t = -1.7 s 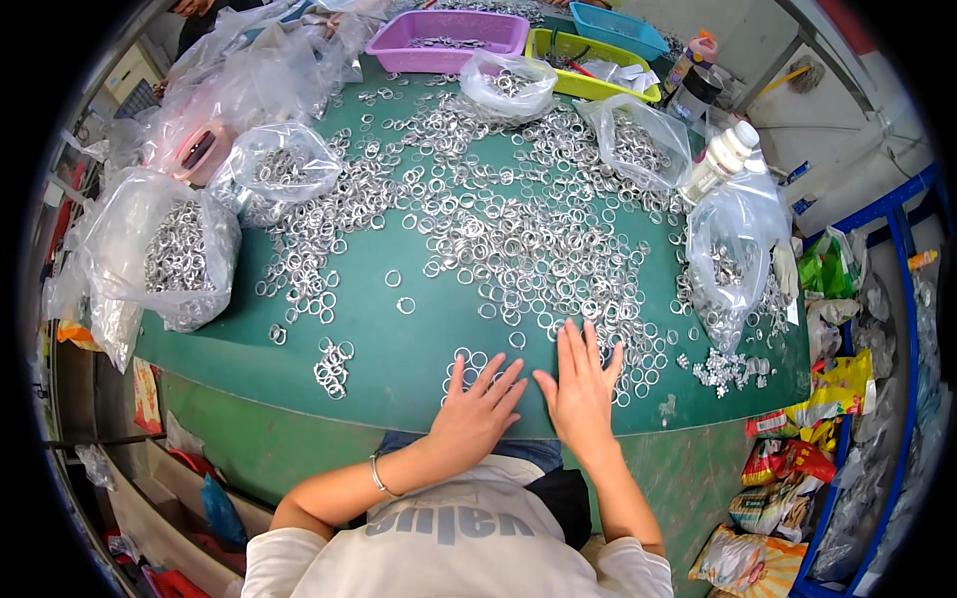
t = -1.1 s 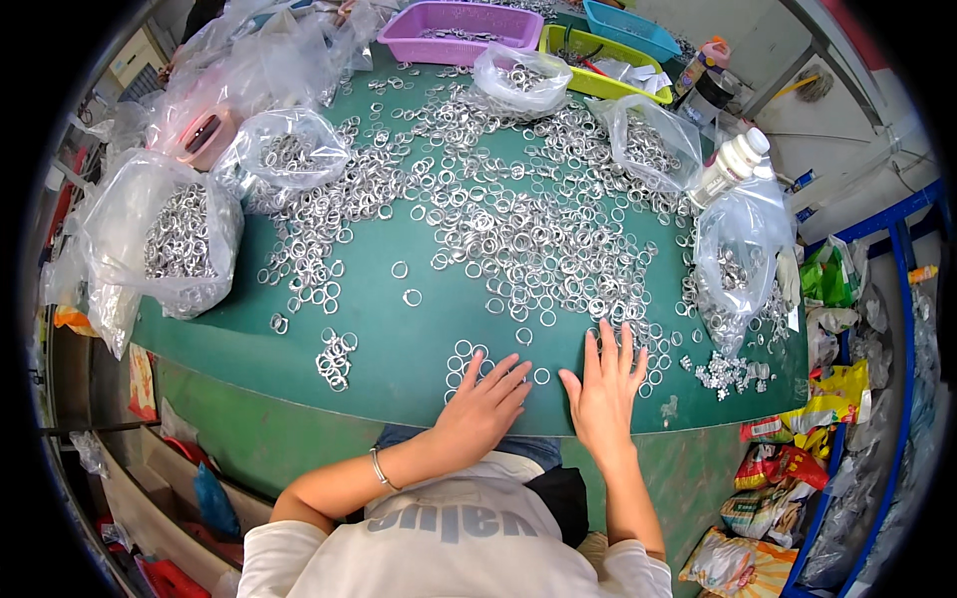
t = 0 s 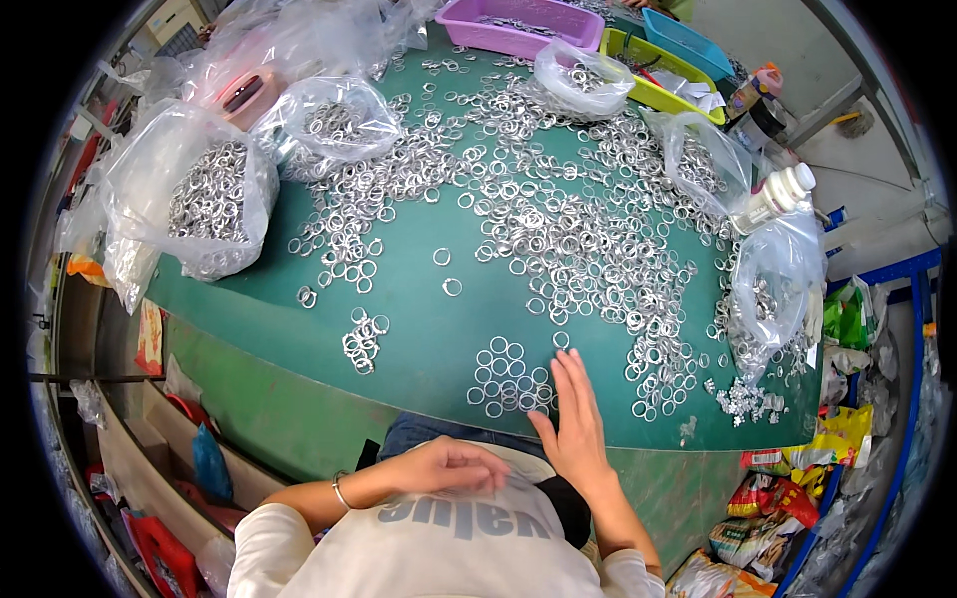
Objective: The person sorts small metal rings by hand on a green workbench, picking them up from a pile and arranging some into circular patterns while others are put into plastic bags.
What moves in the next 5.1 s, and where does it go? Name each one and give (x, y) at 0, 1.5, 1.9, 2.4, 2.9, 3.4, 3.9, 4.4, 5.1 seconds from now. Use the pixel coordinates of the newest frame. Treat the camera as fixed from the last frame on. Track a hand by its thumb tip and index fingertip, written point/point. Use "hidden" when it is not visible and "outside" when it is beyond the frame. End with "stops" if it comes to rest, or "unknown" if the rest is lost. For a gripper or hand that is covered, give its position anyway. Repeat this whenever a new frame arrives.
bunch of silver metal rings: (510, 380) (469, 437) (480, 437) (431, 445) (393, 361) hidden hidden hidden hidden
left hand: (483, 474)/(507, 472) (466, 402)/(499, 415) (496, 412)/(510, 425) (442, 421)/(450, 433) (386, 314)/(398, 331) (312, 84)/(335, 77) (538, 339)/(562, 308) (547, 391)/(578, 357) (526, 387)/(555, 363)
right hand: (525, 416)/(547, 365) (474, 463)/(468, 417) (475, 476)/(469, 459) (496, 443)/(489, 433) (513, 423)/(505, 418) (524, 401)/(515, 399) (596, 406)/(642, 383) (610, 372)/(632, 343) (607, 390)/(620, 367)

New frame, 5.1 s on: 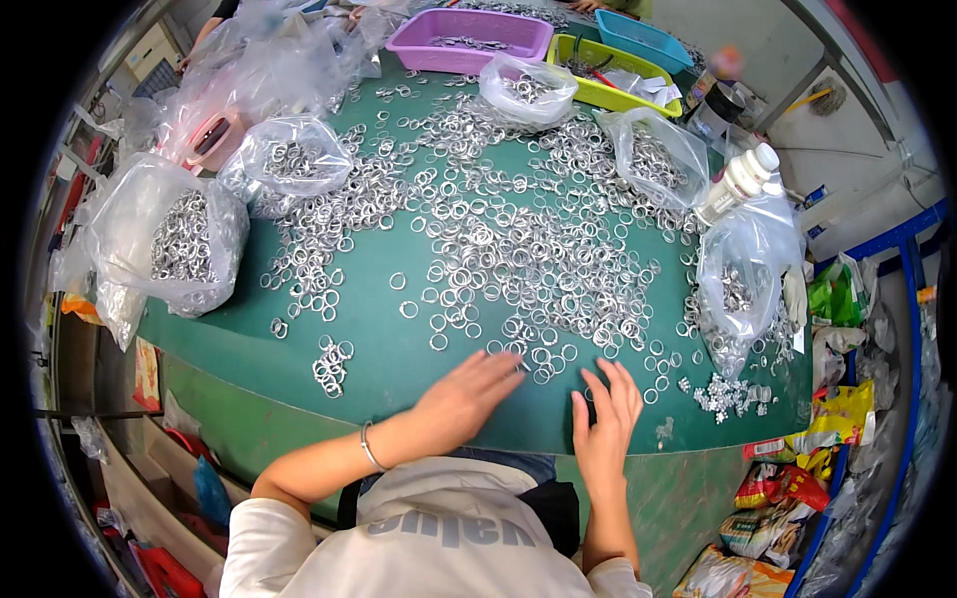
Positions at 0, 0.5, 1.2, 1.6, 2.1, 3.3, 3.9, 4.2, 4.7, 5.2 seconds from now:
left hand: (491, 400)/(517, 375) (499, 414)/(533, 387) (480, 420)/(517, 386) (480, 417)/(505, 390) (457, 386)/(466, 366) (468, 390)/(492, 360) (510, 436)/(537, 414) (501, 433)/(533, 413) (525, 437)/(556, 414) (512, 426)/(533, 406)
right hand: (575, 398)/(585, 373) (547, 398)/(555, 365) (575, 394)/(578, 378) (541, 397)/(544, 371) (518, 402)/(514, 380) (528, 440)/(548, 412) (612, 391)/(634, 371) (559, 412)/(585, 381) (624, 399)/(645, 377) (603, 386)/(630, 364)

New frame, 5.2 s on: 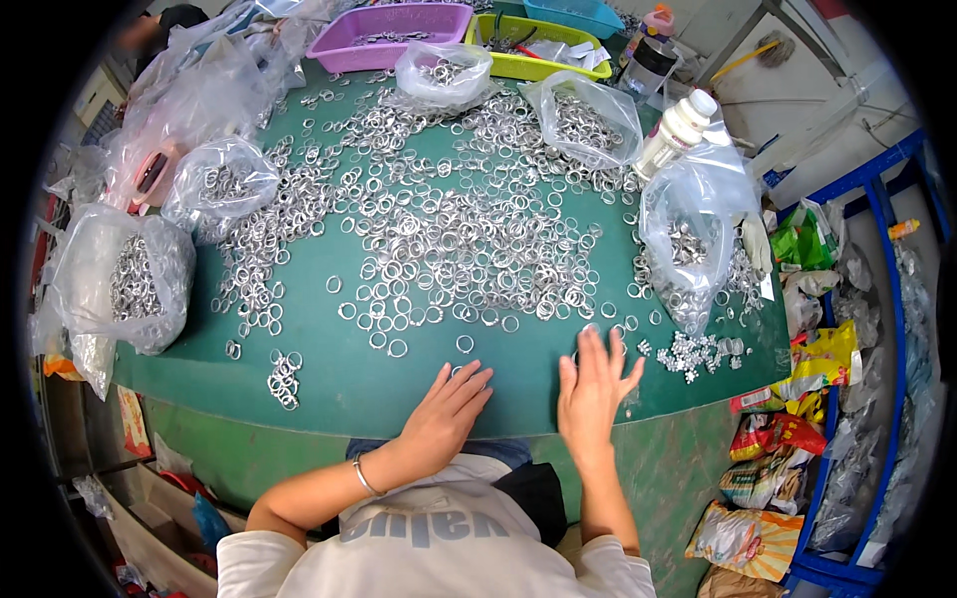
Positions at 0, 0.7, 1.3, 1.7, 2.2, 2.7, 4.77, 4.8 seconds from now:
left hand: (471, 413)/(488, 391) (471, 418)/(487, 398) (439, 380)/(472, 349) (431, 364)/(460, 331) (373, 305)/(388, 265) (429, 341)/(458, 301) (402, 341)/(425, 299) (397, 340)/(417, 298)
right hand: (559, 360)/(585, 334) (517, 355)/(546, 314) (514, 336)/(506, 314) (490, 357)/(484, 331) (475, 317)/(467, 290) (496, 309)/(482, 277) (488, 358)/(497, 320) (486, 370)/(493, 333)

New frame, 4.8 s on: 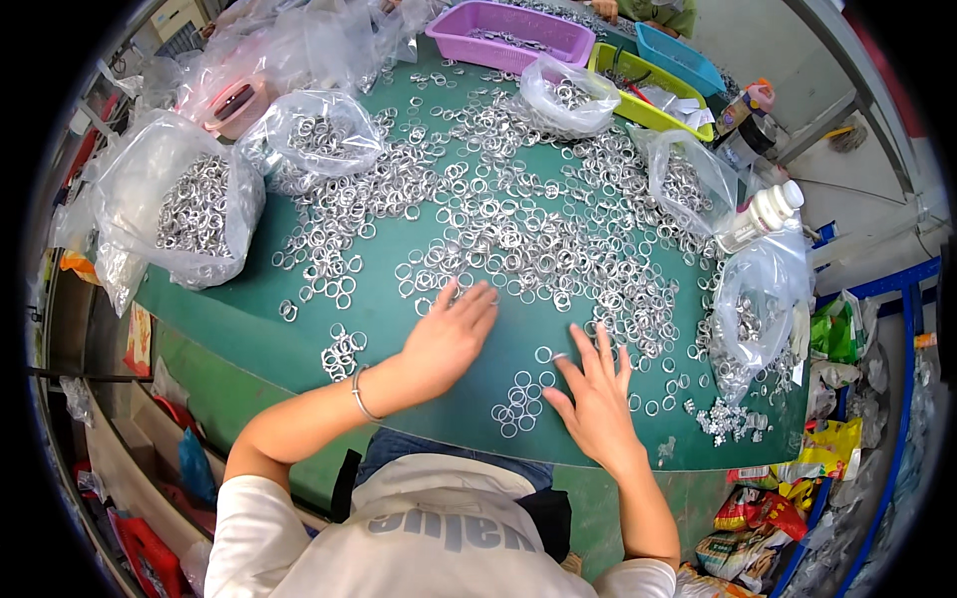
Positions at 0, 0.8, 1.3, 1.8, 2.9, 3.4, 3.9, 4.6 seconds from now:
left hand: (464, 344)/(496, 307) (492, 381)/(535, 357) (516, 369)/(564, 339) (545, 375)/(594, 354) (547, 401)/(585, 378) (510, 415)/(551, 389) (509, 395)/(553, 366) (509, 322)/(536, 301)
right hand: (546, 394)/(561, 360) (578, 341)/(580, 321) (584, 362)/(584, 338) (601, 363)/(611, 359) (643, 346)/(651, 336) (599, 361)/(612, 337) (577, 367)/(586, 340) (565, 350)/(559, 318)

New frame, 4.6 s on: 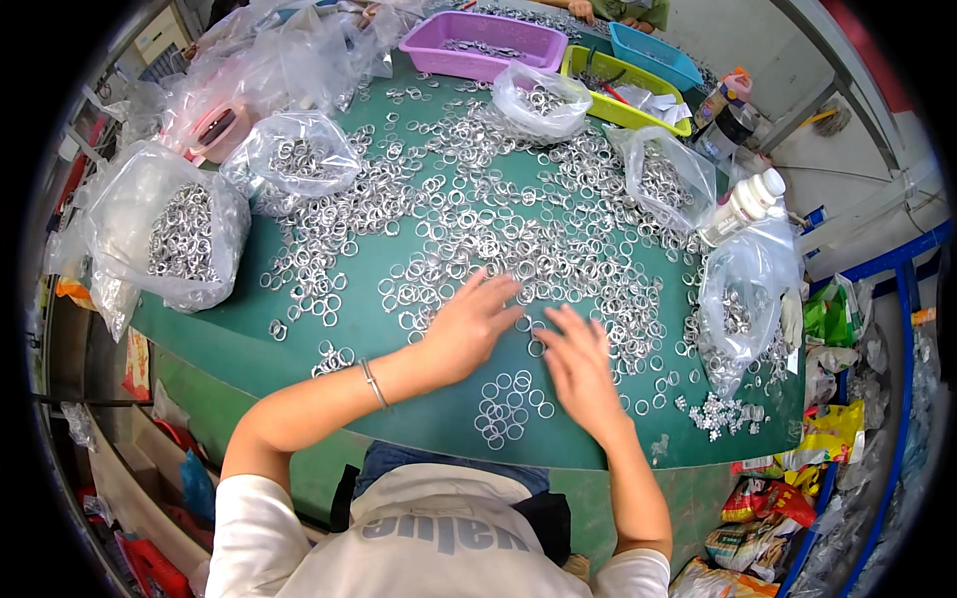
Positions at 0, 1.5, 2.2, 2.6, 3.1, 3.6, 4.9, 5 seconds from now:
left hand: (493, 331)/(518, 308) (507, 371)/(548, 354) (464, 364)/(488, 338) (489, 379)/(519, 352) (479, 349)/(507, 317) (464, 342)/(495, 312) (467, 332)/(492, 303) (468, 335)/(497, 305)
right hand: (550, 355)/(541, 324) (564, 344)/(563, 326) (574, 357)/(551, 331) (556, 320)/(544, 297) (550, 339)/(550, 308) (577, 322)/(583, 319) (550, 340)/(546, 322) (561, 341)/(560, 323)

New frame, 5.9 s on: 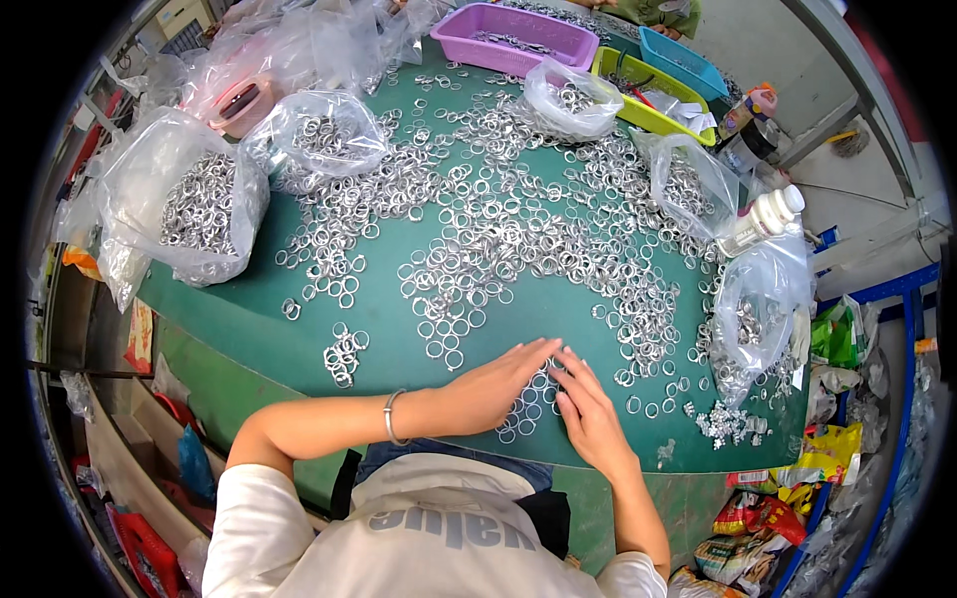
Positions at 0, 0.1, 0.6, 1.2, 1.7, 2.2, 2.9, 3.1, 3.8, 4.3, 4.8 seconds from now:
bunch of silver metal rings: (531, 399) (530, 395) (524, 404) (524, 407) (515, 419) (502, 442) (476, 458) (473, 458) (382, 274) hidden hidden
left hand: (504, 393)/(553, 339) (501, 402)/(536, 350) (502, 454)/(527, 472) (513, 411)/(563, 438) (517, 419)/(563, 448) (495, 429)/(535, 448) (474, 424)/(503, 434) (489, 430)/(517, 446) (375, 248)/(400, 232) (315, 103)/(317, 102) (497, 269)/(517, 232)
right hand: (560, 396)/(554, 366) (558, 403)/(559, 365) (546, 414)/(554, 384) (549, 437)/(556, 399) (516, 488)/(514, 470) (485, 425)/(487, 378) (473, 475)/(462, 444) (484, 490)/(473, 471) (552, 429)/(541, 424) (546, 427)/(538, 421) (526, 274)/(539, 233)

